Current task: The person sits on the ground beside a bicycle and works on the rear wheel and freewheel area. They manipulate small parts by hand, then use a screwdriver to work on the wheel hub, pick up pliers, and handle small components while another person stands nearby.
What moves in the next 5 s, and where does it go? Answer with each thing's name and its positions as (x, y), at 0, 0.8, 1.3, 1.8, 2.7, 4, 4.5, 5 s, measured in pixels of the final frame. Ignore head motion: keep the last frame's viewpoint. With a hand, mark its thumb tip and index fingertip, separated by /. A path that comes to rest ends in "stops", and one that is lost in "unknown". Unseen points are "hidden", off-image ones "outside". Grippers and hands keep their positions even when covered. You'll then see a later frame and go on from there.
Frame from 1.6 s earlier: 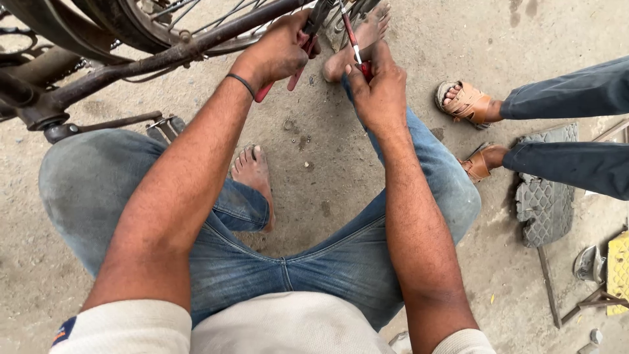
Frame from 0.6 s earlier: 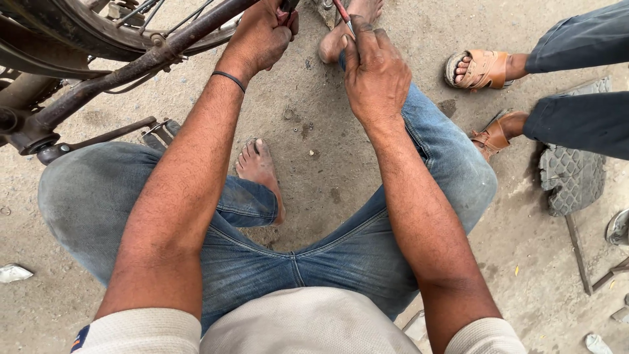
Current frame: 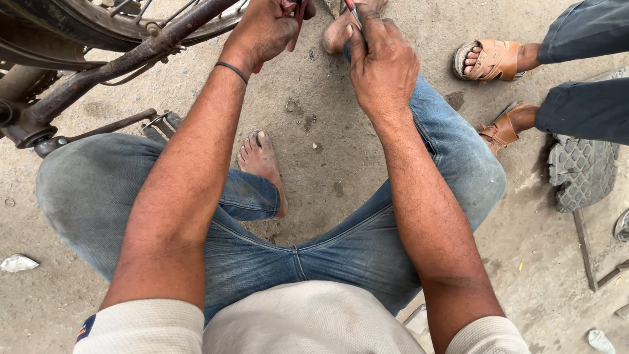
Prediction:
red-handled pliers: (293, 18) (292, 23) (295, 32) (296, 39) hidden hidden (269, 54) (285, 2)
red-handled screwdriver: (353, 12) (356, 21) (366, 27) (377, 34) (378, 42) hidden (369, 54) (343, 22)
left hand: (288, 31)/(304, 20) (292, 25)/(309, 18) (297, 11)/(302, 26) (306, 7)/(304, 24) (295, 8)/(292, 30) unknown
right hand: (352, 32)/(362, 8) (352, 31)/(360, 11) (351, 34)/(343, 38) (367, 32)/(378, 21) (365, 36)/(375, 27) unknown

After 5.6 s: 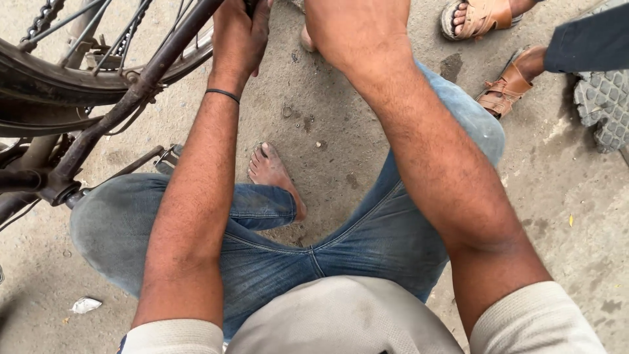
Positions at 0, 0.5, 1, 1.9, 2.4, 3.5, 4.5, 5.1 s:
red-handled pliers: (252, 20) (250, 45) (245, 102) (264, 120) (263, 85) (310, 126) (346, 73) (342, 65)
red-handled screwdriver: hidden hidden hidden (300, 120) (314, 87) (433, 51) (401, 60) (400, 53)
small curved metal spring clips: hidden hidden hidden hidden hidden (345, 95) (373, 67) (371, 56)
left hand: outside/(261, 11) (261, 6)/(260, 23) (263, 94)/(264, 91) (272, 114)/(272, 107) (272, 78)/(266, 70) (344, 103)/(345, 92) (376, 47)/(376, 46) (367, 56)/(375, 41)
right hand: (319, 25)/(327, 9) (316, 10)/(318, 5) unknown

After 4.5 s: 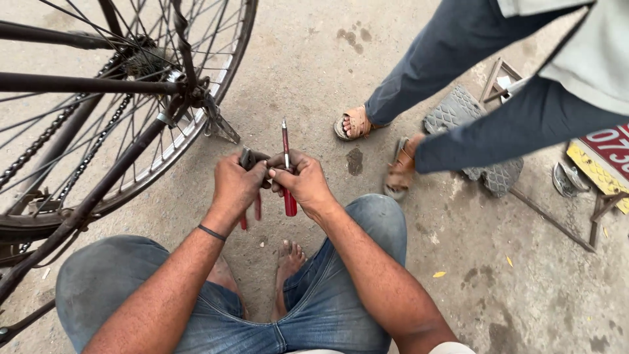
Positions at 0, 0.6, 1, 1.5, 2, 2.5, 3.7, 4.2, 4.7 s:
red-handled pliers: (248, 183) (242, 178) (239, 181) (241, 176) (246, 181) (254, 187) (256, 186) (257, 187) (258, 167)
red-handled screwdriver: (287, 167) (284, 163) (296, 166) (301, 156) (296, 163) (298, 162) (295, 164) (293, 164) (299, 149)
small curved metal spring clips: (267, 175) (263, 168) (279, 166) (267, 158) (272, 160) (275, 159) (271, 158) (272, 161) (281, 140)
left hand: (265, 162)/(267, 161) (258, 169)/(263, 159) (262, 165)/(258, 161) (265, 171)/(261, 161) (270, 173)/(267, 166) (275, 177)/(270, 172) (271, 177)/(270, 170) (271, 177)/(270, 171) (275, 158)/(272, 146)
right hand: (273, 171)/(271, 164) (265, 167)/(267, 162) (282, 167)/(275, 159) (284, 155)/(283, 149) (280, 160)/(279, 158) (281, 161)/(283, 159) (278, 159)/(281, 158) (277, 158)/(279, 155) (289, 134)/(287, 129)

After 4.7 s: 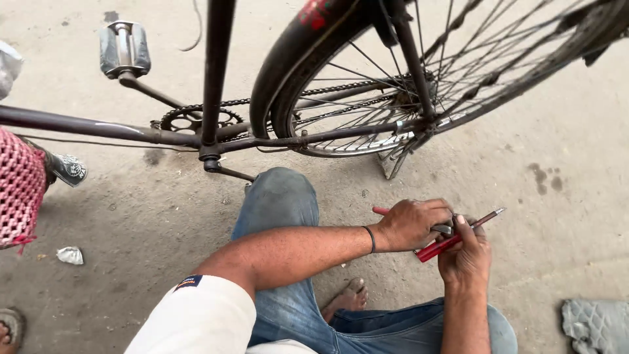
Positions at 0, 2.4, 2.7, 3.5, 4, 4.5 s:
red-handled pliers: (421, 222) hidden hidden hidden (411, 180) (410, 227)
red-handled screwdriver: (458, 235) (510, 230) (513, 238) (516, 241) (491, 241) (457, 241)
small curved metal spring clips: (453, 218) (503, 217) (504, 225) (504, 227) (468, 229) hidden
right hand: (460, 219)/(460, 214) (521, 217)/(522, 215) (521, 224)/(522, 218) (522, 229)/(523, 219) (482, 228)/(487, 225) (447, 231)/(449, 233)

